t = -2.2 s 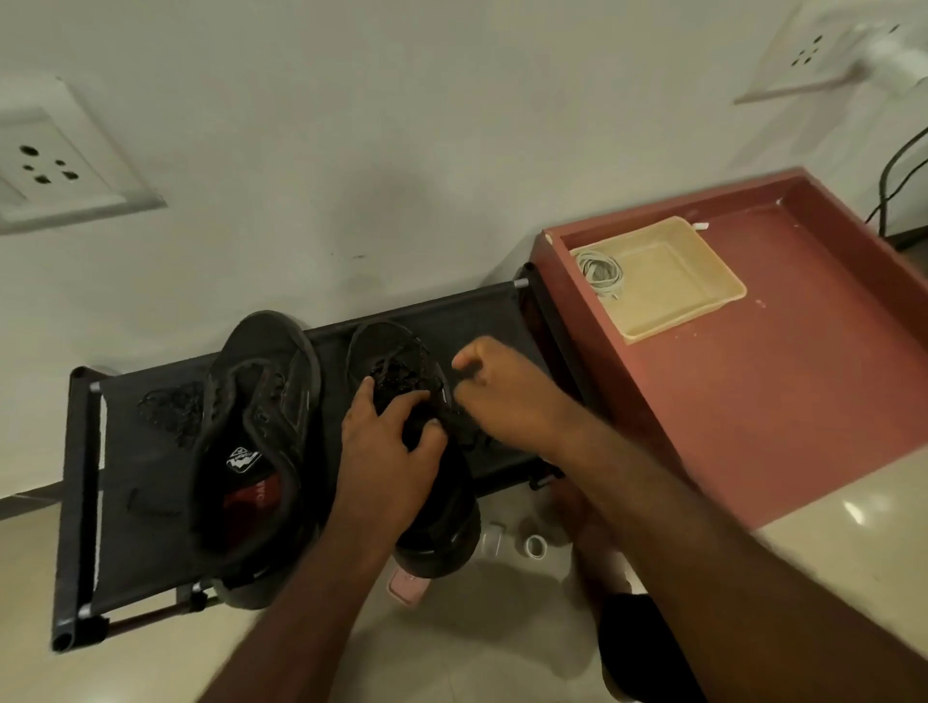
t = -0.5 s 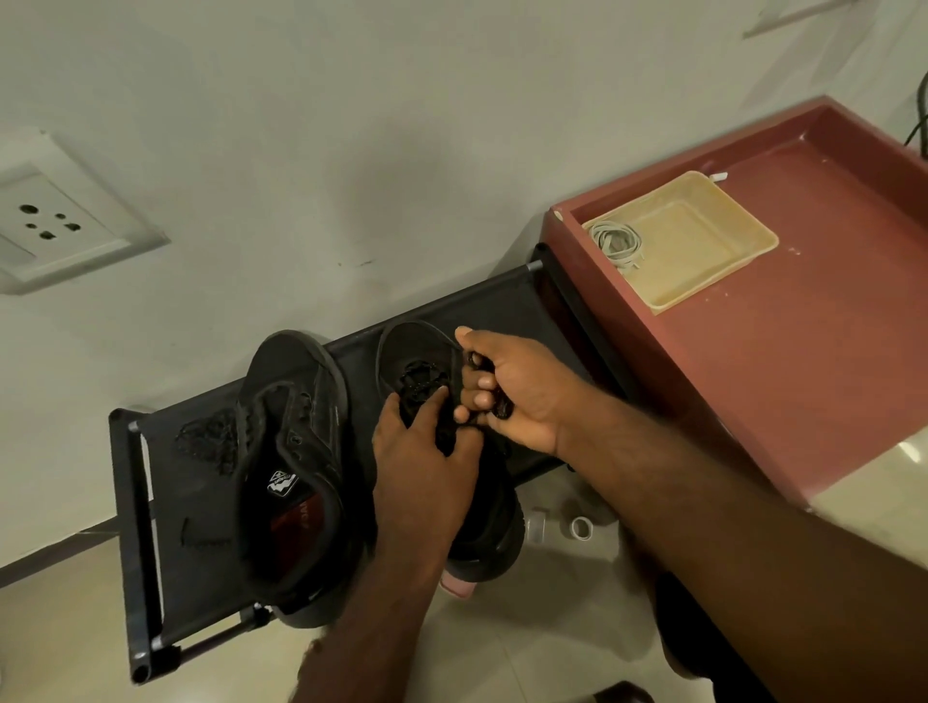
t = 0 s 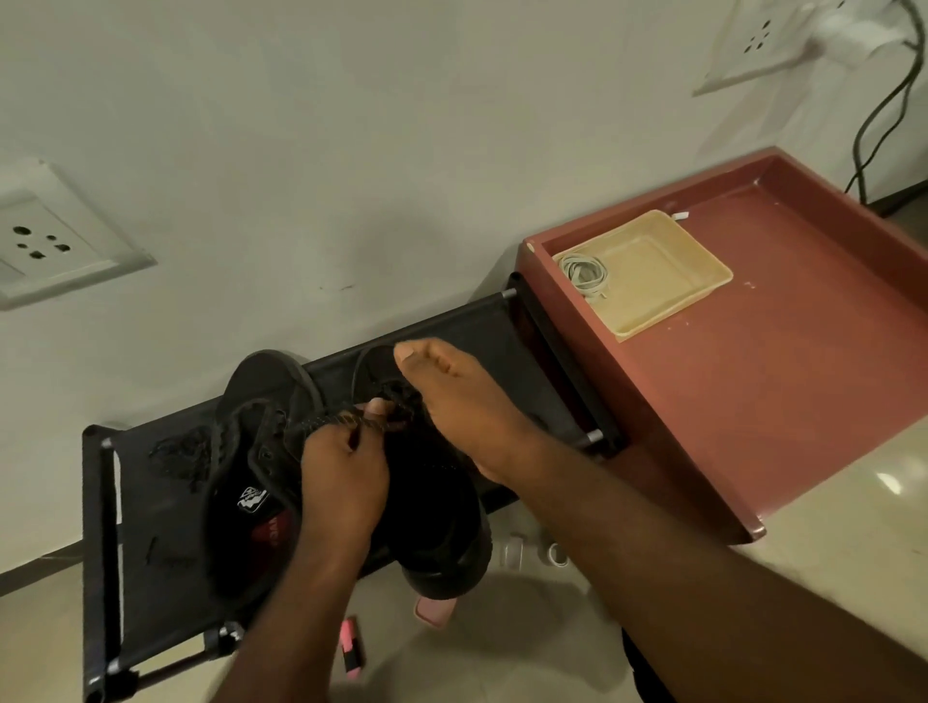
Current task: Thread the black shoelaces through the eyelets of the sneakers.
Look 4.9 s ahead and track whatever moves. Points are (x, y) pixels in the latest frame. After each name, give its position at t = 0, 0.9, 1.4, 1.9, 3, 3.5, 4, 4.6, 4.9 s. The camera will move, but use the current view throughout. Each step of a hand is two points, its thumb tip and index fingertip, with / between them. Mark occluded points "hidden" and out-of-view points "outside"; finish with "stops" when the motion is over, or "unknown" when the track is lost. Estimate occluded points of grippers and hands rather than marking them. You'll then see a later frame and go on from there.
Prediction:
black sneaker: (418, 473) (417, 471) (429, 620) (415, 526) (421, 552) (428, 571) (433, 570) (440, 549) (438, 545)
black shoelace: (389, 409) (403, 468) (403, 468) (403, 468) (261, 529) (395, 557) (395, 557) (415, 517) (418, 505)
left hand: (378, 400)/(402, 424) (411, 513)/(396, 496) outside/(407, 663) (386, 589)/(373, 545) (58, 479)/(64, 445) (429, 628)/(385, 584) (392, 592)/(393, 565) (405, 553)/(409, 525) (393, 537)/(383, 509)
right hand: (396, 351)/(381, 354) (426, 490)/(434, 437) (479, 627)/(470, 571) (475, 556)/(466, 509) (465, 564)/(474, 536) (474, 565)/(472, 553) (479, 593)/(473, 581) (451, 491)/(457, 505) (456, 471)/(463, 479)

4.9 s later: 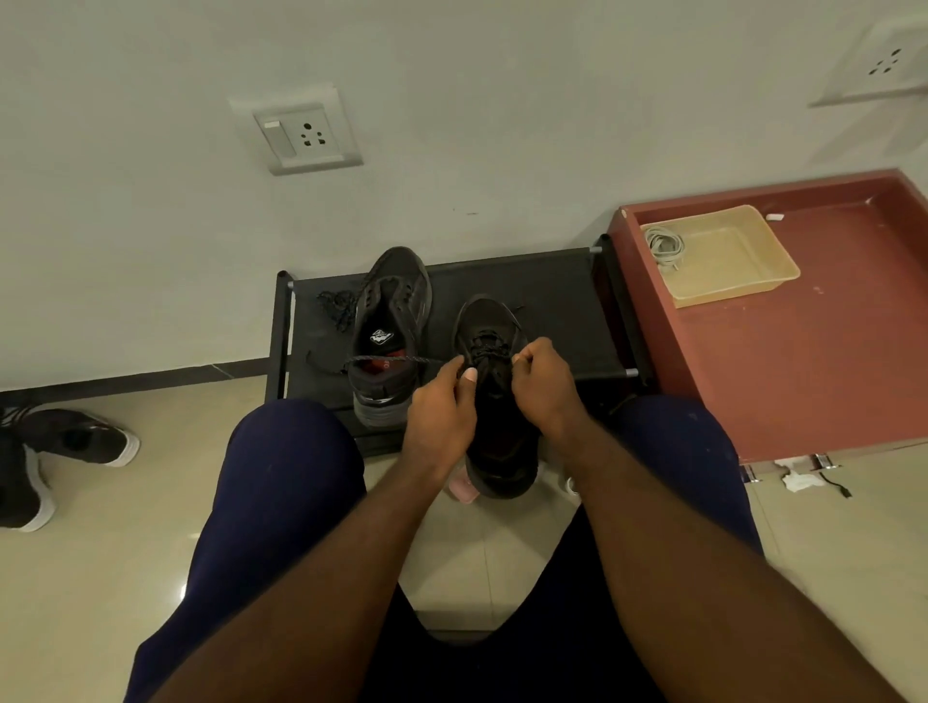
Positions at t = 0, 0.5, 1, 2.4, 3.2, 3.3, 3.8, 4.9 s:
black shoelace: (492, 355) (493, 357) (492, 364) (493, 347) (489, 347) (489, 347) (490, 346) (477, 326)
left hand: (471, 370)/(466, 359) (463, 363)/(461, 373) (472, 373)/(468, 387) (473, 377)/(475, 355) (467, 369)/(472, 366) (465, 371)/(473, 366) (483, 370)/(464, 347) (469, 308)/(480, 300)
right hand: (519, 354)/(522, 363) (510, 360)/(515, 377) (508, 374)/(508, 384) (518, 370)/(511, 355) (509, 369)/(505, 374) (510, 371)/(504, 376) (516, 360)/(517, 342) (517, 299)/(499, 293)

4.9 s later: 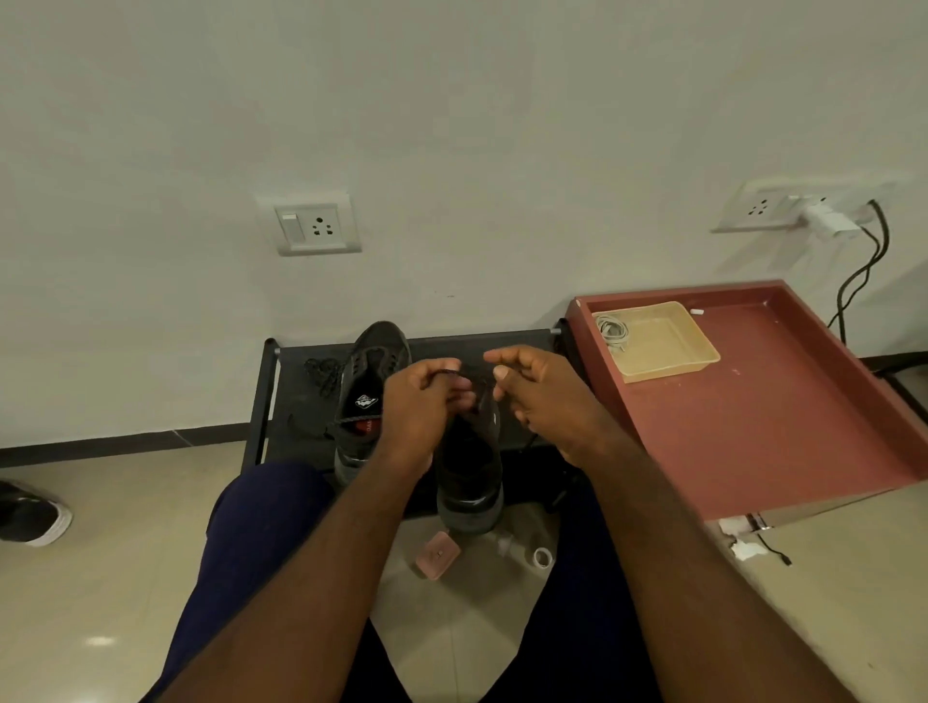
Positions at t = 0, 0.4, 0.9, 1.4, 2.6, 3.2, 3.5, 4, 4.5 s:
black sneaker: (470, 442) (470, 442) (469, 446) (469, 450) (459, 461) (458, 457) (459, 458) (451, 464) (456, 454)
black shoelace: (467, 388) (476, 388) (468, 415) (472, 420) (440, 428) (445, 429) (439, 427) (431, 422) (457, 417)
left hand: (455, 375)/(465, 369) (436, 350)/(433, 333) (447, 463)/(449, 440) (437, 472)/(449, 437) (442, 473)/(448, 458) (442, 469)/(446, 453) (442, 469)/(447, 455) (436, 460)/(440, 441) (447, 462)/(429, 413)
right hand: (498, 368)/(482, 363) (548, 393)/(536, 388) (501, 435)/(485, 453) (534, 429)/(519, 436) (449, 431)/(444, 423) (455, 417)/(449, 403) (448, 422)/(440, 414) (447, 435)/(442, 431) (483, 472)/(472, 460)

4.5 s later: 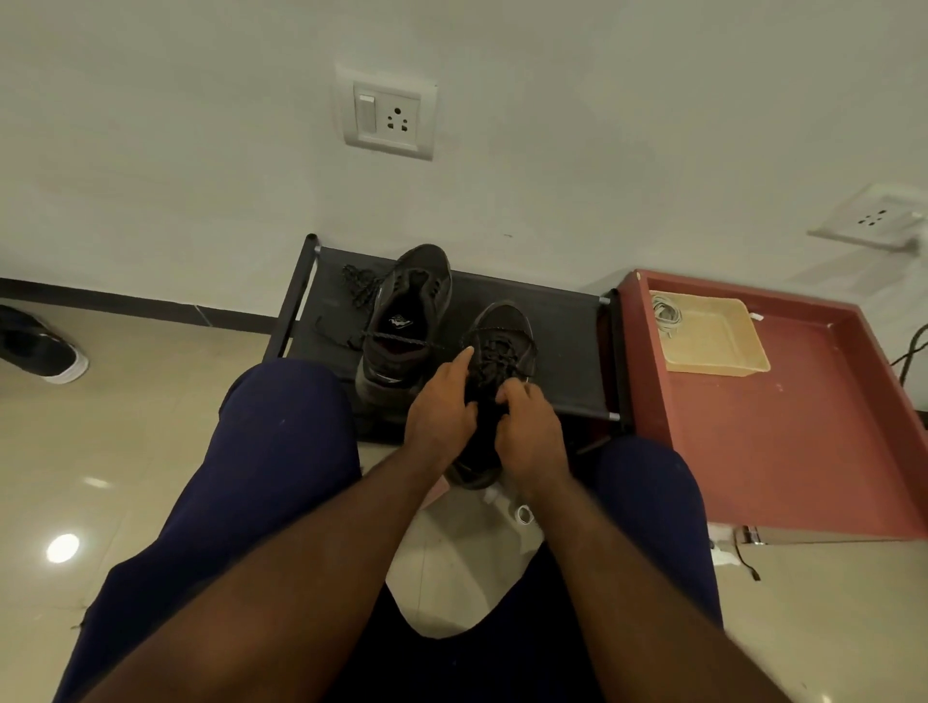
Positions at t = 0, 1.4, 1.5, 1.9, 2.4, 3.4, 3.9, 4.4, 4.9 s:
left hand: (472, 401)/(465, 348) (476, 384)/(481, 362) (474, 383)/(480, 364) (473, 382)/(476, 364) (485, 369)/(475, 373) (473, 367)/(464, 373) (484, 370)/(474, 379) stops
right hand: (507, 420)/(498, 405) (502, 377)/(503, 373) (501, 382)/(501, 378) (497, 399)/(501, 400) (507, 418)/(505, 432) (555, 377)/(551, 396) (486, 395)/(490, 395) (494, 386)/(493, 399) (543, 389)/(542, 401)

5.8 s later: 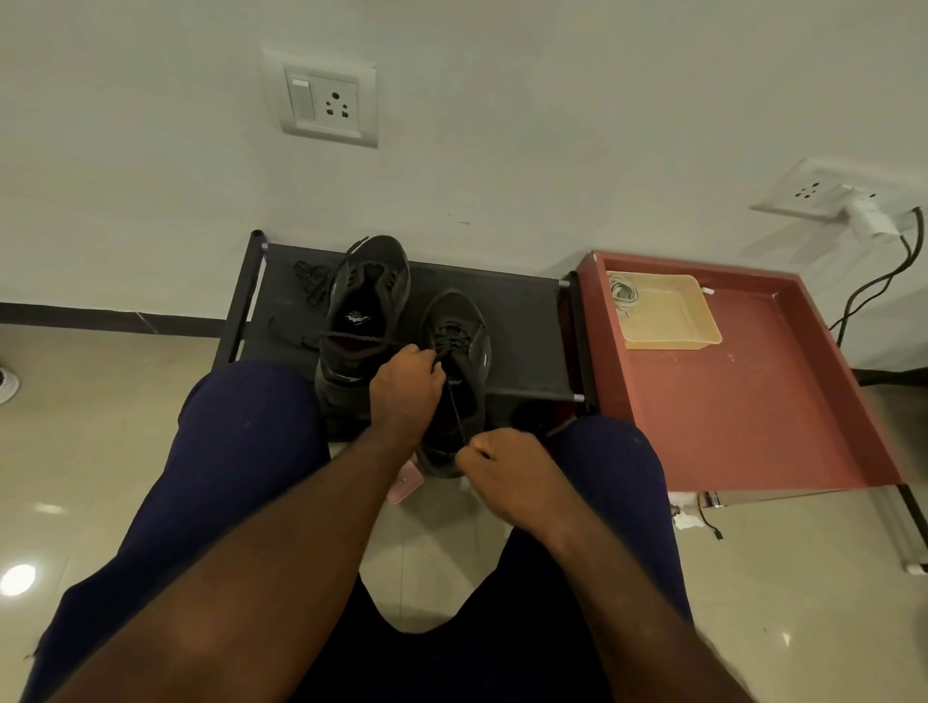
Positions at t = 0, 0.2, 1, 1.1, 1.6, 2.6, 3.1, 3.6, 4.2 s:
black shoelace: (451, 384) (455, 388) (471, 375) (471, 368) (458, 337) (508, 304) (528, 355) (567, 211) (500, 363)
left hand: (436, 357)/(428, 367) (442, 360)/(434, 368) (455, 354)/(446, 360) (453, 354)/(445, 360) (454, 366)/(447, 356) (505, 233)/(519, 238) (542, 332)/(542, 343) (542, 292)/(553, 233) (442, 374)/(465, 335)
right hand: (465, 452)/(490, 478) (456, 459)/(487, 488) (474, 419)/(499, 456) (480, 406)/(498, 446) (491, 379)/(521, 362) (511, 320)/(491, 332) (549, 336)/(520, 355) (630, 309)/(611, 304) (532, 375)/(520, 368)

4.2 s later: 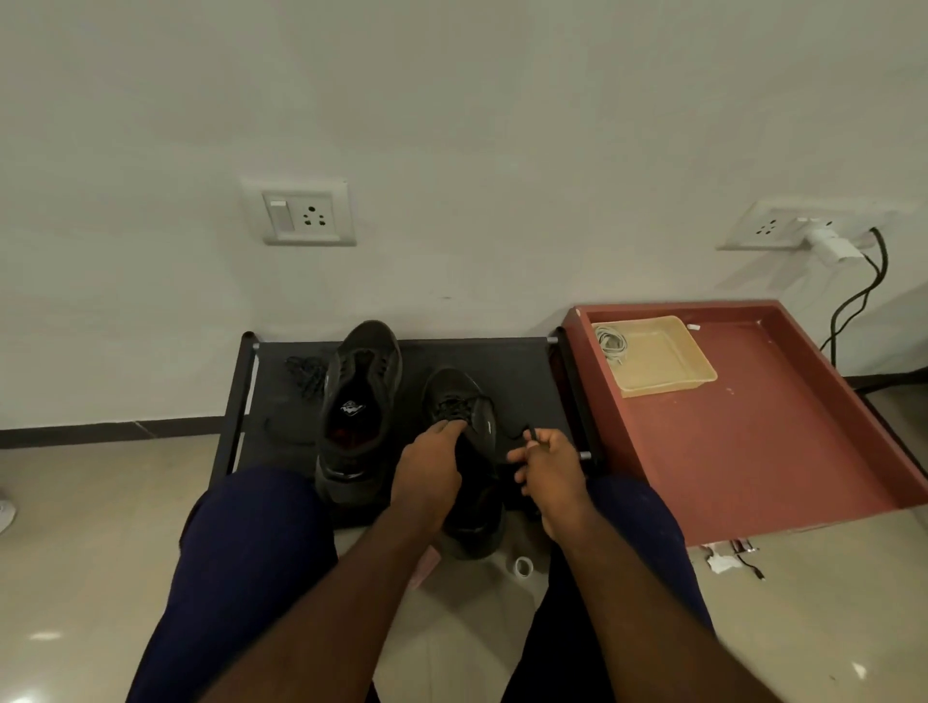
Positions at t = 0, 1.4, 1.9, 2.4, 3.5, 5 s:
black shoelace: (500, 435) (468, 443) (461, 438) (465, 440) (460, 432) (460, 432)
left hand: (443, 457)/(460, 413) (467, 474)/(457, 457) (453, 471)/(458, 452) (458, 462)/(452, 453) (458, 453)/(451, 449) (463, 468)/(449, 474)
right hand: (533, 444)/(520, 439) (478, 446)/(481, 446) (476, 448)/(476, 448) (469, 455)/(467, 460) (481, 464)/(464, 453) (477, 462)/(468, 458)

